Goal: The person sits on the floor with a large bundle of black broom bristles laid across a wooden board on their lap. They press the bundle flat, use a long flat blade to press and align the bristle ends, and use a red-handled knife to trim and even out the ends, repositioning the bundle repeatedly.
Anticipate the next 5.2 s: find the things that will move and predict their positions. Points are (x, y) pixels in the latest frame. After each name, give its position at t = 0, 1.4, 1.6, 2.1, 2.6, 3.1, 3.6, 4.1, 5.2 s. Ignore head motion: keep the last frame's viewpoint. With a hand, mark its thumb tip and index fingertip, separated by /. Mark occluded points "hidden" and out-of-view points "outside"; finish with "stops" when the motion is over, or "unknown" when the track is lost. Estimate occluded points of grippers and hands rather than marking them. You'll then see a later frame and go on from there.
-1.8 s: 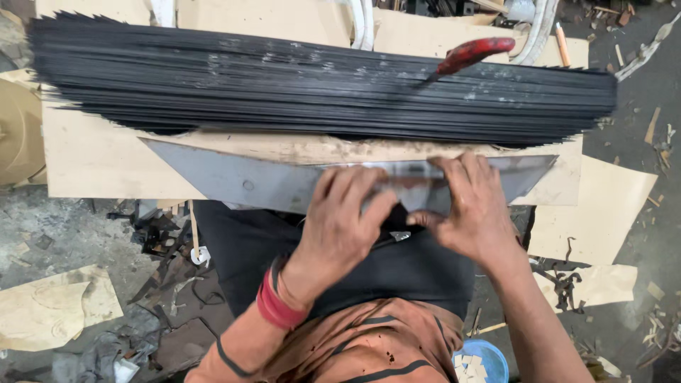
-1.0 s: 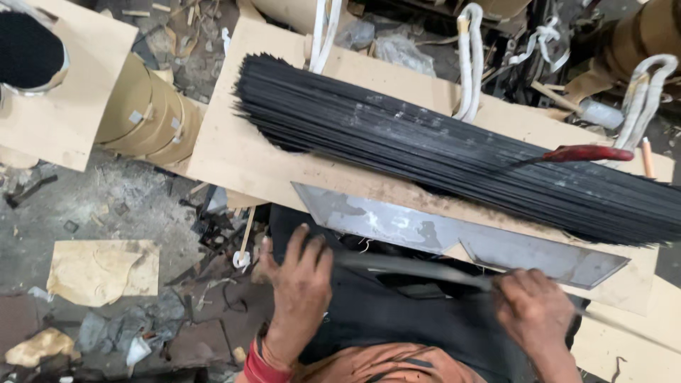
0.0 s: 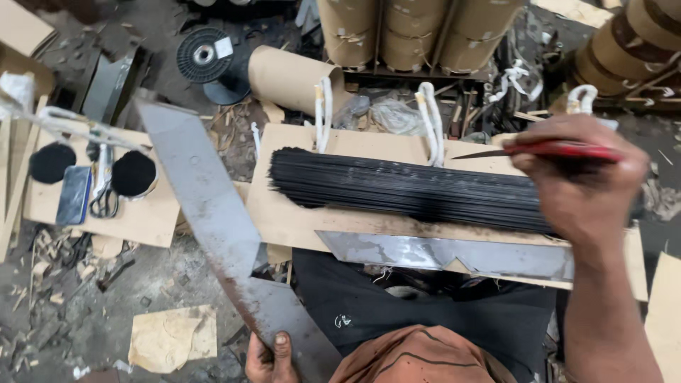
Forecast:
red-handled knife: (537, 151) (456, 212) (458, 212) (461, 213) (470, 216) (458, 196) (522, 193) (539, 223) (540, 222)
notched grey steel strip: (243, 271) (536, 129) (588, 146) (617, 144) (518, 191) (481, 187) (466, 182) (476, 183) (479, 186)
left hand: (282, 332)/(270, 313) (479, 148)/(486, 135) (514, 153)/(525, 141) (536, 163)/(553, 147) (495, 185)/(496, 171) (414, 186)/(418, 174) (433, 183)/(442, 180) (435, 185)/(444, 181) (438, 188)/(449, 184)
right hand: (516, 156)/(525, 150) (448, 217)/(448, 191) (449, 222)/(447, 191) (457, 216)/(455, 189) (449, 204)/(465, 190) (447, 196)/(458, 180) (515, 198)/(523, 183) (523, 225)/(538, 209) (524, 223)/(538, 206)

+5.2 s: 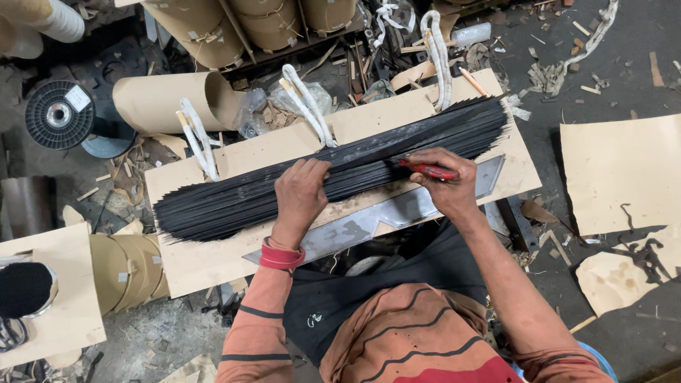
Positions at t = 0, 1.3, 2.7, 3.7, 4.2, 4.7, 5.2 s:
red-handled knife: (424, 168) hidden (395, 224) (383, 219) (399, 216) (356, 208) (350, 218)
notched grey steel strip: (378, 215) (378, 215) (378, 215) (367, 217) (356, 217) (312, 211) (306, 220)
left hand: (321, 176)/(327, 168) (263, 120)/(230, 78) (366, 243)/(356, 222) (373, 236)/(354, 215) (281, 255)/(277, 245) (194, 238)/(190, 232) (181, 242)/(181, 237)
right hand: (408, 177)/(411, 157) (371, 108)/(369, 102) (393, 234)/(392, 202) (397, 228)/(385, 200) (414, 214)/(399, 200) (363, 208)/(362, 208) (353, 212)/(351, 212)

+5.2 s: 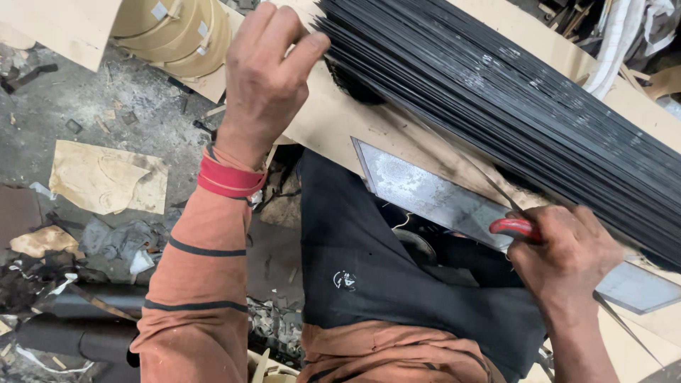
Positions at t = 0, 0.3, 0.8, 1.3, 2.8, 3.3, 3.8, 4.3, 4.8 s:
red-handled knife: (515, 228) (520, 220) (520, 223) (497, 228) (528, 232) (552, 228) (556, 231) (546, 234) (555, 248)
notched grey steel strip: (500, 194) (498, 183) (499, 185) (479, 194) (505, 199) (532, 197) (521, 190) (516, 189) (522, 194)
left hand: (302, 50)/(316, 42) (288, 41)/(304, 39) (283, 48)/(301, 41) (283, 44)/(295, 42) (320, 58)/(323, 60) (330, 101)/(333, 96) (328, 126)/(327, 119) (327, 125)/(324, 116) (347, 131)/(332, 125)
right hand: (526, 225)/(530, 225) (532, 219)/(537, 220) (537, 228)/(534, 223) (507, 232)/(514, 232) (545, 241)/(542, 222) (559, 224)/(577, 218) (557, 205)/(583, 221) (547, 209)/(579, 231) (586, 229)/(584, 224)

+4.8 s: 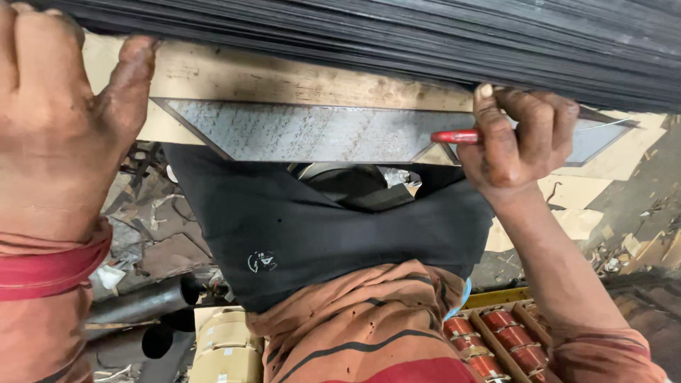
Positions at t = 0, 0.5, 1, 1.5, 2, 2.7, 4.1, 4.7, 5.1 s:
red-handled knife: (458, 137) (467, 143) (470, 141) (463, 134) (470, 130) (529, 149) (458, 153) (449, 153) (462, 173)
notched grey steel strip: (410, 78) (419, 77) (425, 74) (432, 84) (418, 74) (441, 93) hidden hidden hidden
left hand: (117, 88)/(82, 90) (144, 86)/(89, 79) (149, 65)/(95, 54) (182, 48)/(118, 65) (186, 33)/(138, 54) (172, 93)/(124, 49) (405, 172)/(418, 146) (414, 171)/(429, 141) (335, 147)/(359, 125)
right hand: (487, 100)/(482, 96) (492, 96)/(491, 118) (493, 96)/(493, 119) (481, 96)/(489, 121) (489, 84)/(494, 122) (569, 123)/(555, 123) (452, 174)/(466, 125) (452, 177)/(469, 127) (479, 177)/(494, 167)

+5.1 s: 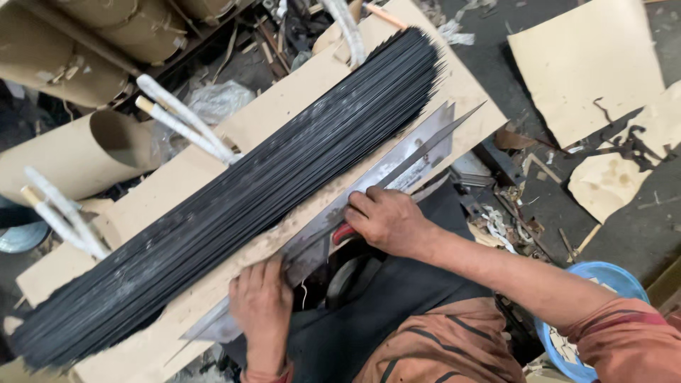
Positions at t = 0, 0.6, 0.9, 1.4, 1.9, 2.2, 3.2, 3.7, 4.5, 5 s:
red-handled knife: (345, 232) (448, 120) (472, 123) (443, 117) (447, 97) (453, 110) hidden hidden (370, 256) (348, 216)
notched grey steel strip: (335, 218) (336, 196) (353, 200) (334, 210) (337, 195) (327, 189) (306, 209) (305, 209) (282, 220) (265, 236)
left hand: (280, 276)/(279, 255) (255, 284)/(251, 261) (270, 297)/(266, 267) (265, 287)/(266, 270) (259, 262)/(256, 252) (247, 267)/(247, 253) (235, 253)/(240, 258) (230, 261)/(231, 274) (224, 264)/(222, 253) (226, 269)/(230, 256)
right hand: (363, 222)/(357, 212) (461, 117)/(455, 100) (483, 114)/(482, 101) (457, 111)/(458, 96) (467, 93)/(474, 90) (448, 129)/(458, 124) (392, 172)/(400, 158) unknown

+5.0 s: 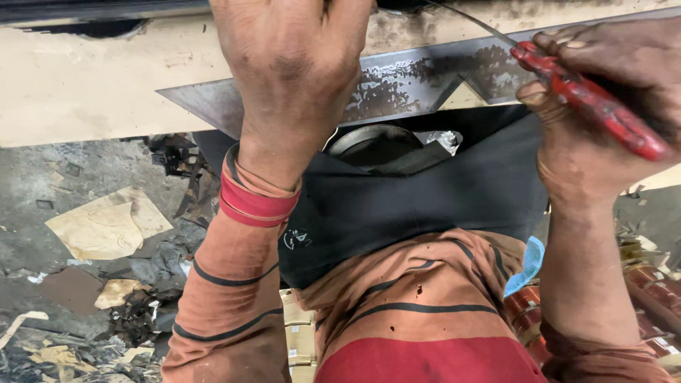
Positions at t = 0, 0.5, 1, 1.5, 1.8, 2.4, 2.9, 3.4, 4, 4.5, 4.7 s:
red-handled knife: (548, 72) (582, 26) (510, 78) (505, 86) (532, 52) outside (560, 50) (559, 50) (543, 47) (558, 42) (552, 43)
notched grey steel strip: (410, 9) (412, 1) outside outside (411, 1) outside outside (450, 10) outside (429, 1) (423, 3)
left hand: (318, 19)/outside (325, 6)/outside (342, 20)/outside (331, 25)/(352, 8) (349, 6)/(352, 33) (328, 20)/(341, 19) (151, 56)/(167, 35) (146, 72)/(160, 80) (177, 40)/(181, 60) (164, 42)/(173, 32) (155, 40)/(167, 34)
right hand: (523, 87)/(577, 59) (534, 41)/(595, 10) (493, 62)/(508, 56) (479, 63)/(502, 60) (472, 86)/(518, 27) outside (583, 51)/outside (580, 59)/outside (571, 62)/outside outside/(589, 17) outside/(582, 21)

